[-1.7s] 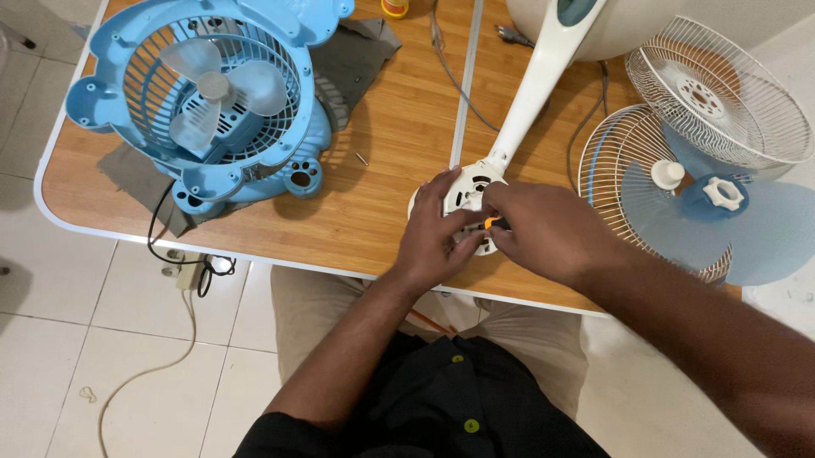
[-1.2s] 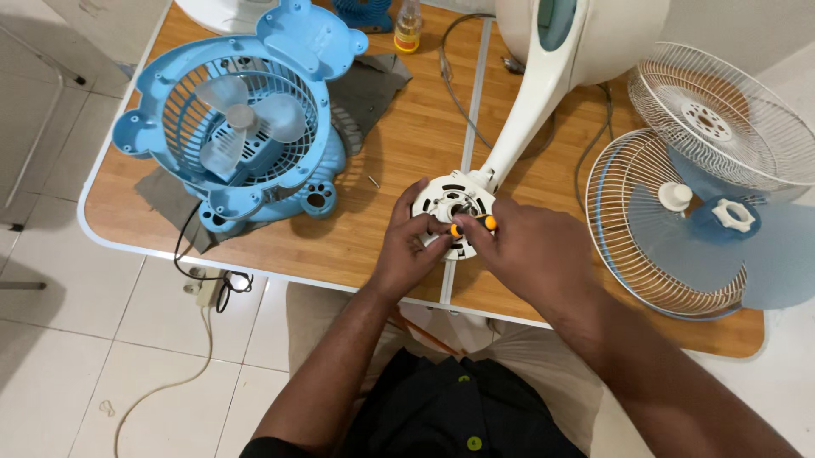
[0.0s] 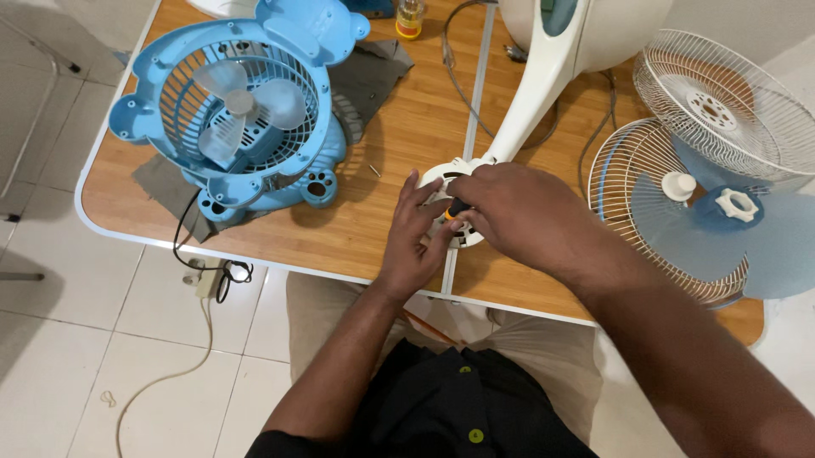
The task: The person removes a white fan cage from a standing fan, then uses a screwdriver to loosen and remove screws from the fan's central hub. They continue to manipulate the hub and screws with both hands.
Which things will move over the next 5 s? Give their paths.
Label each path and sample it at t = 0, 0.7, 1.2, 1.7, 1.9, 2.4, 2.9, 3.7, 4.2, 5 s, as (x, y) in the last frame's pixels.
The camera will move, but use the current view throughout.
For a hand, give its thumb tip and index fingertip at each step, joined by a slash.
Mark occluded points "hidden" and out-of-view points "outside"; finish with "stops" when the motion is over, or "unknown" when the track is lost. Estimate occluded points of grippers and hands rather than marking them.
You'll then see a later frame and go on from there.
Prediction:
left hand: (457, 226)/(452, 200) (447, 233)/(449, 215) (456, 234)/(447, 211) (472, 258)/(438, 188) (471, 253)/(443, 189) (472, 260)/(418, 177) (477, 260)/(427, 178) (476, 258)/(426, 178) (475, 255)/(428, 178) (464, 243)/(433, 189)
right hand: (471, 220)/(459, 195) (445, 183)/(445, 220) (440, 207)/(476, 199) (451, 222)/(461, 202) (444, 213)/(457, 201) (442, 219)/(445, 198) (455, 241)/(445, 209) (458, 224)/(466, 207) (471, 230)/(450, 212) (466, 227)/(448, 193)

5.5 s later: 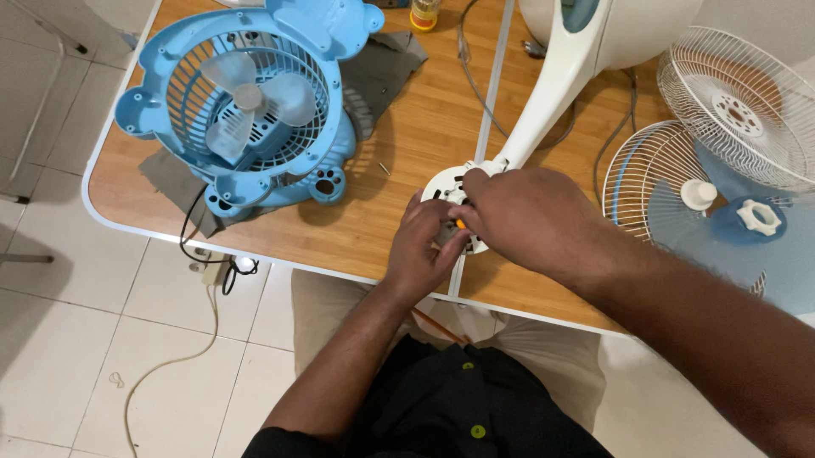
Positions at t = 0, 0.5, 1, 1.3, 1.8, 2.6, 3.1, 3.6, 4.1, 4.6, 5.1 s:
orange and black screwdriver: (462, 221) (462, 212) (455, 220) (457, 221) (455, 221) (456, 216) (462, 205) (467, 199) (463, 207) (460, 215) (462, 214)
left hand: (466, 232)/(458, 213) (455, 232)/(458, 213) (449, 246)/(437, 201) (453, 232)/(451, 213) (455, 232)/(455, 215) (456, 227)/(449, 206) (457, 221)/(454, 204) (455, 222)/(457, 205) (458, 229)/(446, 189) (476, 262)/(421, 172) (480, 254)/(435, 172)
right hand: (454, 213)/(483, 196) (454, 237)/(477, 200) (466, 239)/(446, 211) (470, 228)/(458, 214) (458, 236)/(440, 208) (470, 223)/(444, 199) (465, 217)/(473, 199) (468, 218)/(492, 201) (460, 212)/(470, 203) (465, 228)/(462, 196) (481, 231)/(473, 200)

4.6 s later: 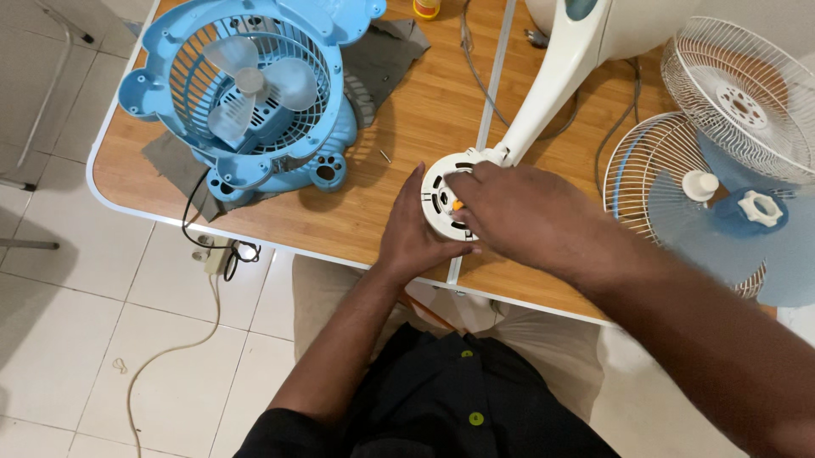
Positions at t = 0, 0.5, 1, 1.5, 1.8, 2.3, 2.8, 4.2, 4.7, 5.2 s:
left hand: (476, 255)/(422, 164) (480, 246)/(436, 165) (478, 246)/(443, 169) (481, 248)/(450, 171) (481, 246)/(446, 168) (478, 245)/(447, 169) (479, 245)/(445, 167) (483, 248)/(424, 163) stops
right hand: (465, 219)/(462, 187) (481, 222)/(474, 191) (484, 212)/(483, 195) (492, 220)/(486, 192) (487, 223)/(482, 193) (488, 220)/(479, 198) (487, 225)/(476, 208) (488, 235)/(493, 207) (487, 230)/(487, 202) (476, 225)/(462, 194)

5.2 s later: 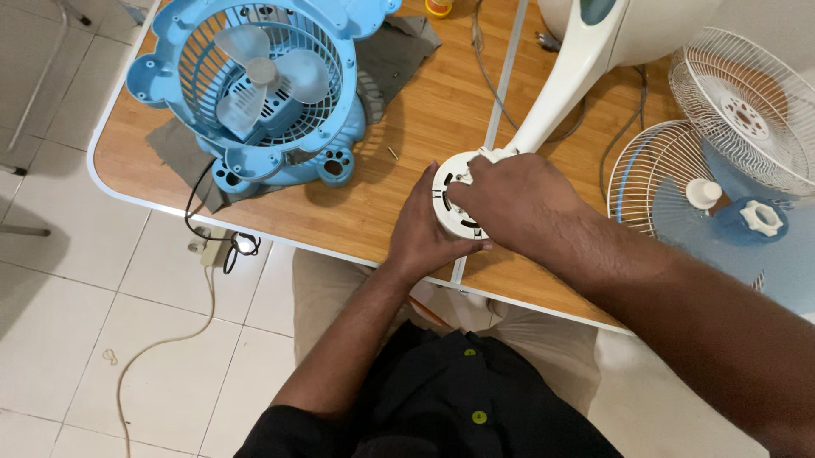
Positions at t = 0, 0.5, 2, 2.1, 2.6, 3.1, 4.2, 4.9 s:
orange and black screwdriver: hidden hidden (468, 208) (469, 205) (476, 192) (475, 190) (469, 201) (479, 197)
left hand: (487, 252)/(432, 164) (489, 252)/(432, 163) (458, 224)/(461, 206) (459, 227)/(463, 207) (466, 216)/(463, 204) stops
right hand: (485, 226)/(472, 195) (498, 216)/(482, 197) (469, 228)/(461, 203) (476, 222)/(464, 197) (478, 208)/(475, 174) (472, 208)/(477, 171) (475, 212)/(461, 178) (483, 219)/(472, 162)

